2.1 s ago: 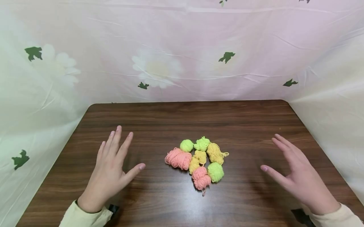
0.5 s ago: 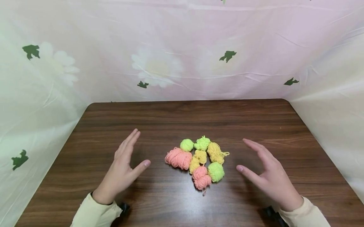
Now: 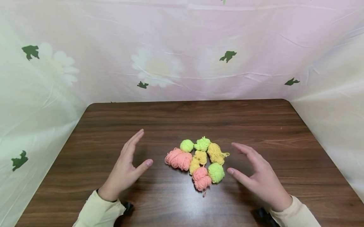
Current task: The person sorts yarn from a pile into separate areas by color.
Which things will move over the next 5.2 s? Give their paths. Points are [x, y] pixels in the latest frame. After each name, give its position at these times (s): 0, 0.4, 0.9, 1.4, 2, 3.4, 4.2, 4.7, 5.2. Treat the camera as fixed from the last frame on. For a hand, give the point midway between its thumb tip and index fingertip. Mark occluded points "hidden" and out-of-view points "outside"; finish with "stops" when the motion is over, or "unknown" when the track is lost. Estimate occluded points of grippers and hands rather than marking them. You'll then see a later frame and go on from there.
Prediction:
small pink yarn bundle: [201, 179] [201, 179] [201, 179] [201, 179] [201, 179] [202, 182] [203, 185] stops
left hand: [149, 147] [153, 146] [159, 147] [165, 148] [172, 150] [181, 159] [183, 163] stops
right hand: [234, 159] [227, 163] [219, 168] [211, 172] [207, 178] [204, 183] [204, 185] [202, 187] [202, 188]

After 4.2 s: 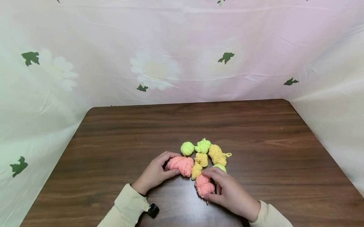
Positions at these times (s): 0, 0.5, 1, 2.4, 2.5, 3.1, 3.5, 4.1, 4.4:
large pink yarn skein: [180, 166] [180, 166] [180, 166] [170, 156] [169, 156] [162, 150] [157, 148] [148, 144] [143, 142]
left hand: [184, 166] [183, 166] [181, 164] [170, 156] [169, 155] [162, 150] [156, 148] [147, 144] [142, 142]

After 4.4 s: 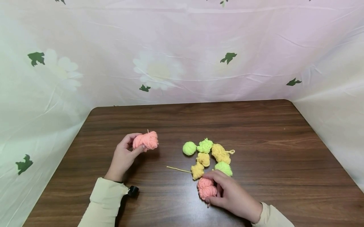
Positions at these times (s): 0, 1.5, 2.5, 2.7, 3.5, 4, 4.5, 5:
large pink yarn skein: [146, 141] [123, 139] [128, 144] stops
small pink yarn bundle: [207, 189] [207, 189] [207, 190] [207, 192] [204, 191] [192, 186] [179, 182] [169, 174]
left hand: [144, 141] [121, 139] [126, 143] stops
right hand: [206, 191] [206, 191] [206, 193] [206, 195] [203, 195] [192, 190] [179, 185] [167, 177]

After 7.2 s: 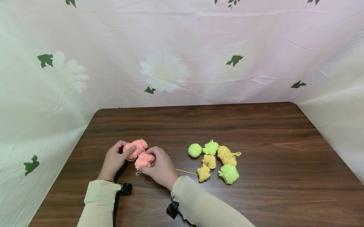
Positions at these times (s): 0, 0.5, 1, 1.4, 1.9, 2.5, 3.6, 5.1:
left hand: [133, 148] [133, 148] [133, 147] [133, 146] [131, 142] [134, 138] [155, 143] [183, 147]
right hand: [144, 163] [143, 159] [143, 157] [144, 156] [145, 157] [149, 164] [168, 174] [198, 177]

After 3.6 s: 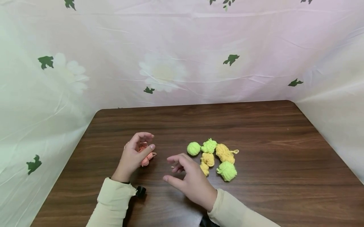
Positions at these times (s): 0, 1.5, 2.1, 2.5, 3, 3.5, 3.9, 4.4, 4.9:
large green yarn ball: [227, 171] [227, 171] [227, 171] [227, 171] [227, 171] [227, 171] [224, 170] [221, 174] [220, 176]
left hand: [154, 142] [181, 145] [188, 145] [190, 146] [192, 146] [194, 146] [196, 147] [197, 149] [198, 150]
right hand: [167, 172] [196, 174] [209, 175] [215, 170] [222, 167] [225, 168] [224, 173] [221, 178] [220, 180]

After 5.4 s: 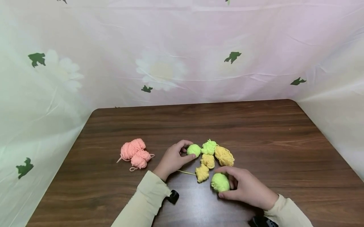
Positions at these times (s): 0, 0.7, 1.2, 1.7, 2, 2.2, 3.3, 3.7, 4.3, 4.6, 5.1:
large green yarn ball: [220, 183] [222, 176] [224, 171] [227, 165] [230, 162] [233, 160] [246, 150] [252, 147] [260, 143] [265, 141] [270, 139]
right hand: [219, 186] [222, 179] [225, 174] [228, 169] [232, 164] [235, 161] [249, 150] [255, 147] [263, 142] [269, 140] [275, 138]

